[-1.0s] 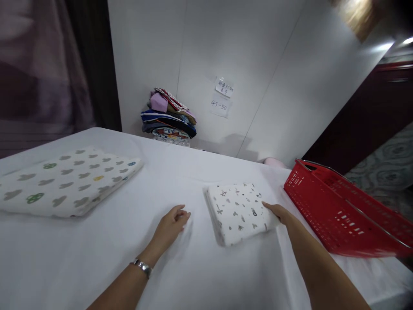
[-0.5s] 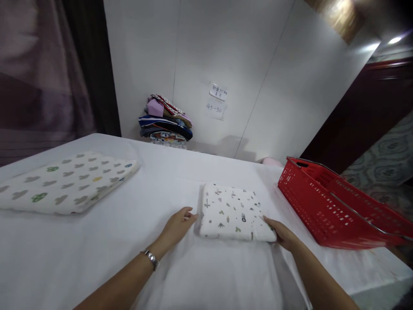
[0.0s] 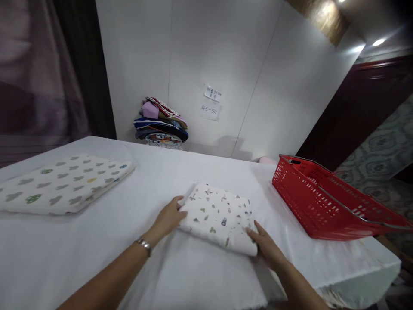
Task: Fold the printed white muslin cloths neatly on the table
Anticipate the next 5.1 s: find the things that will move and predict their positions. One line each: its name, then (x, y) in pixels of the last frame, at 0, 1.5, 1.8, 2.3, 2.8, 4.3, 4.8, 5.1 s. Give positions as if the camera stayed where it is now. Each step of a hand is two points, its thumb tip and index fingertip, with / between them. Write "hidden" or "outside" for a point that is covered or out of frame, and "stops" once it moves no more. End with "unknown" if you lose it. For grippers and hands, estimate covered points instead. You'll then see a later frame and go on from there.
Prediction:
white muslin cloth with small cactus print: (218, 219) (202, 242) (201, 241) (201, 237) (199, 236) (200, 190) stops
left hand: (185, 214)/(183, 198) (195, 189)/(189, 191) (198, 188)/(190, 192) (198, 182)/(198, 179) (199, 182)/(197, 179) (183, 204)/(184, 204) (188, 203)/(190, 203) (189, 201)/(191, 203)
right hand: (247, 227)/(251, 218) (221, 211)/(224, 201) (224, 213)/(225, 207) (225, 214)/(225, 210) (228, 211)/(226, 211) (222, 204)/(218, 203) (223, 203)/(220, 206) (225, 205)/(221, 205)

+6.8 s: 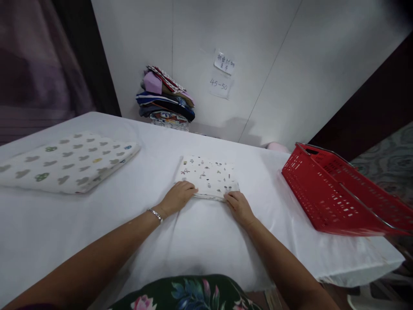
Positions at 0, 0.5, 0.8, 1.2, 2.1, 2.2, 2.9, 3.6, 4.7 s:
left hand: (193, 193)/(197, 193) (200, 196)/(203, 184) (199, 197)/(202, 184) (200, 181)/(198, 174) (199, 171)/(195, 163) (199, 172)/(195, 164) (197, 165)/(196, 158) (202, 166)/(202, 159) (202, 166)/(203, 161)
right hand: (228, 200)/(223, 196) (229, 202)/(223, 195) (210, 183)/(208, 174) (201, 181)/(204, 174) (217, 178)/(221, 171) (214, 173)/(220, 165) (199, 167)/(203, 161) (211, 166)/(216, 161) (204, 171)/(209, 164)

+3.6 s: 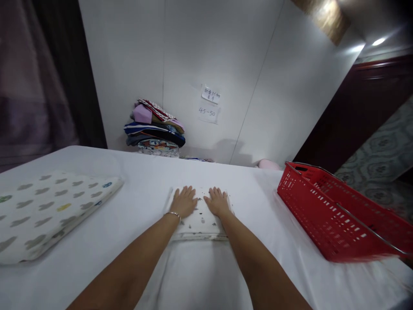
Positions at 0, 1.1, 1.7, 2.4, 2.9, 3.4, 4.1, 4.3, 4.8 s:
white muslin cloth with small cactus print: (202, 214) (202, 214) (199, 216) (201, 216) (200, 216) (196, 224) (194, 229) stops
left hand: (196, 198)/(196, 189) (196, 197)/(196, 191) (183, 207)/(184, 199) (177, 215)/(164, 210) (175, 219)/(164, 211) (158, 223)/(152, 211) (176, 228)/(176, 215) stops
right hand: (205, 196)/(210, 189) (198, 204)/(203, 194) (220, 205)/(220, 200) (230, 217)/(235, 223) (230, 218)/(232, 221) (225, 231)/(230, 216) (196, 216)/(204, 202) (174, 204)/(179, 192) (167, 203)/(171, 192)

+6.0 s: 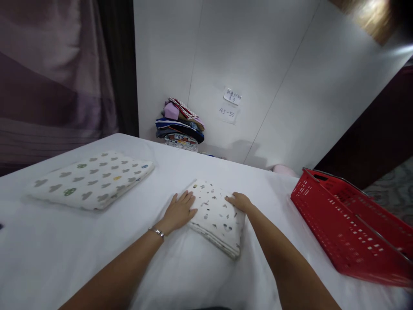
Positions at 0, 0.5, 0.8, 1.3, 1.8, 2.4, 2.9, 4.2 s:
white muslin cloth with small cactus print: (214, 215) (220, 227) (225, 235) (225, 236) (227, 237) (227, 239) (217, 242) (238, 232)
left hand: (195, 208)/(195, 197) (191, 219)/(183, 216) (199, 219)/(195, 221) (205, 217)/(198, 229) (207, 219)/(203, 223) (210, 218)/(206, 220) (216, 218)/(212, 221) (227, 221)/(220, 213)

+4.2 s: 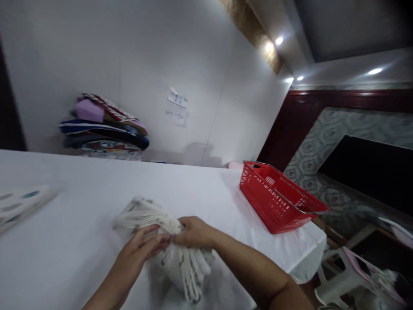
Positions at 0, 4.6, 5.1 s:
white muslin cloth with mushroom print: (19, 205) (112, 266) (64, 226)
left hand: (163, 233)/(160, 228) (133, 293)/(145, 273) outside
right hand: (176, 240)/(173, 235) (172, 248)/(174, 241) (192, 206)/(194, 202)

